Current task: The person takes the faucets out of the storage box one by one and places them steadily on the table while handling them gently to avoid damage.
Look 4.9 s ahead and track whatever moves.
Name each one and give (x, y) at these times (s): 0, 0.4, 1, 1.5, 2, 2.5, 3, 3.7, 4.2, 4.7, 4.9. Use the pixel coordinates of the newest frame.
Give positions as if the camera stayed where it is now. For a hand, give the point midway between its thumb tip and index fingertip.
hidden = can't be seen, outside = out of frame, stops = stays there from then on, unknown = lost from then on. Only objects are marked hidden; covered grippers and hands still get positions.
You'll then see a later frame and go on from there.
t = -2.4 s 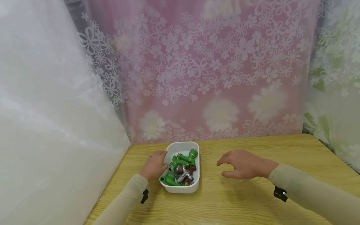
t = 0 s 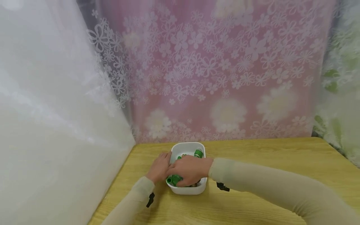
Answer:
green faucet: (175, 180) (174, 181) (172, 182) (173, 181) (179, 179) (181, 172) (188, 166) (206, 163) (217, 164) (219, 167) (220, 168)
right hand: (174, 180) (173, 184) (173, 183) (176, 178) (178, 172) (187, 167) (195, 160) (214, 158) (224, 159) (227, 161) (228, 162)

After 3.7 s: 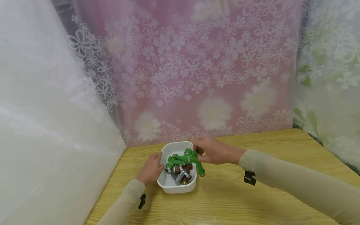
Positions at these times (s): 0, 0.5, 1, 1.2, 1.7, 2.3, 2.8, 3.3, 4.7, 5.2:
green faucet: (195, 161) (205, 161) (208, 164) (208, 165) (211, 165) (215, 167) (216, 167) (215, 168) (204, 164) (204, 164)
right hand: (200, 155) (210, 155) (214, 158) (214, 158) (217, 158) (220, 160) (222, 162) (215, 165) (206, 162) (205, 162)

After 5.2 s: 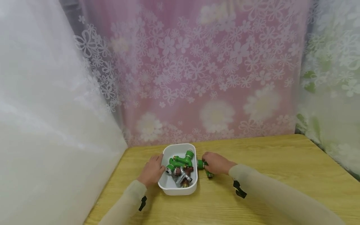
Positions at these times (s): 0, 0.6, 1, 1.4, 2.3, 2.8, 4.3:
right hand: (207, 165) (206, 160) (199, 158) (188, 158) (178, 160) (175, 164) (177, 160)

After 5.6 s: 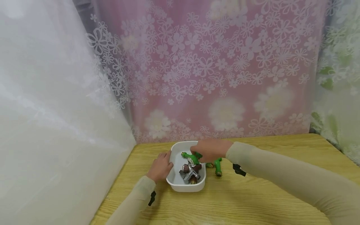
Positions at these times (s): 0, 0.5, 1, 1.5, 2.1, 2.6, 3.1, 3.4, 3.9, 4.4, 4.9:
green faucet: (201, 156) (215, 162) (228, 163) (233, 164) (234, 166) (233, 166) (231, 165) (232, 164) (232, 164) (232, 164) (235, 171)
right hand: (200, 159) (213, 160) (225, 162) (231, 163) (235, 165) (233, 165) (233, 164) (232, 163) (231, 163) (232, 163) (226, 156)

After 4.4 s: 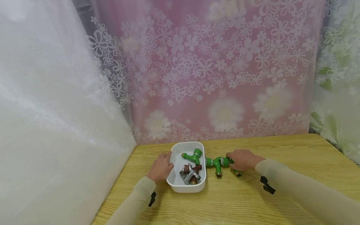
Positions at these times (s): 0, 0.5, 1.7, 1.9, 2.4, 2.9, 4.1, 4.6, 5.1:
right hand: (231, 163) (226, 156) (195, 152) (194, 152) (194, 153) (199, 155) (198, 153) (198, 154) (196, 151)

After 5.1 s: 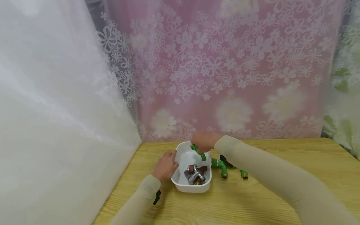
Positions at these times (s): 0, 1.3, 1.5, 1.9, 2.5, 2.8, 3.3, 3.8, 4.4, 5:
green faucet: (200, 151) (238, 153) (245, 155) (253, 157) (262, 159) (261, 161) (262, 163) (262, 167) (265, 169) (262, 168)
right hand: (202, 151) (240, 153) (244, 155) (253, 156) (262, 157) (262, 159) (265, 164) (264, 168) (268, 167) (264, 173)

